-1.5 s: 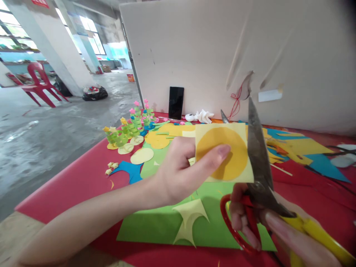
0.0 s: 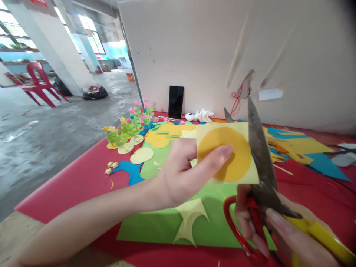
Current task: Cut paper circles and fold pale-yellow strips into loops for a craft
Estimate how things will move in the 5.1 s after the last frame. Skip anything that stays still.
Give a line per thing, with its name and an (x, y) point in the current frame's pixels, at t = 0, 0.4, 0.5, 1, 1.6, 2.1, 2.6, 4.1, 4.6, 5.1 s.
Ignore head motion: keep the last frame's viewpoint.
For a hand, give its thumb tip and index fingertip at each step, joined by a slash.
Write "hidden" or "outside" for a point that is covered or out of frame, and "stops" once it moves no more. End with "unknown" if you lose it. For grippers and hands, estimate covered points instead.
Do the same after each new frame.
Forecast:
left hand: (231, 148)/(206, 175) (232, 148)/(206, 175) (232, 148)/(207, 175) (231, 146)/(211, 174) (235, 151)/(214, 178) (234, 150)/(214, 179) (235, 150)/(214, 180) (237, 151)/(212, 179) (234, 148)/(213, 176) (232, 147)/(214, 173)

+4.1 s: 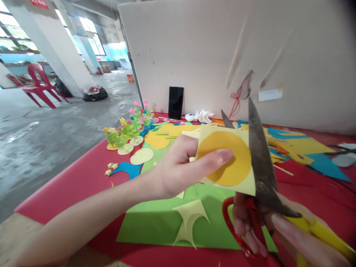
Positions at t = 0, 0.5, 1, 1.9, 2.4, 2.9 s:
right hand: (255, 216)/(222, 201) (253, 209)/(225, 198) (258, 209)/(226, 200) (253, 213)/(225, 198) (261, 212)/(229, 207) (253, 215)/(232, 213)

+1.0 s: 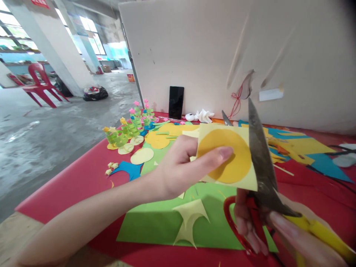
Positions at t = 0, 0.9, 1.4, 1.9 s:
right hand: (259, 210)/(227, 200) (255, 214)/(226, 199) (262, 213)/(230, 207) (254, 216)/(233, 213)

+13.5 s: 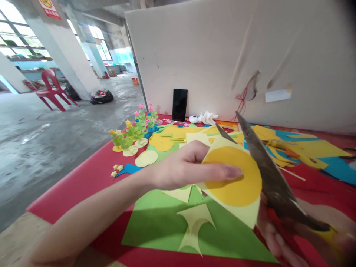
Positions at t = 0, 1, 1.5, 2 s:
yellow circle template with pale-yellow paper square: (231, 175) (225, 176) (223, 178) (240, 211)
left hand: (242, 175)/(213, 187) (234, 176)/(207, 188) (232, 178)/(201, 190) (248, 212)/(237, 227)

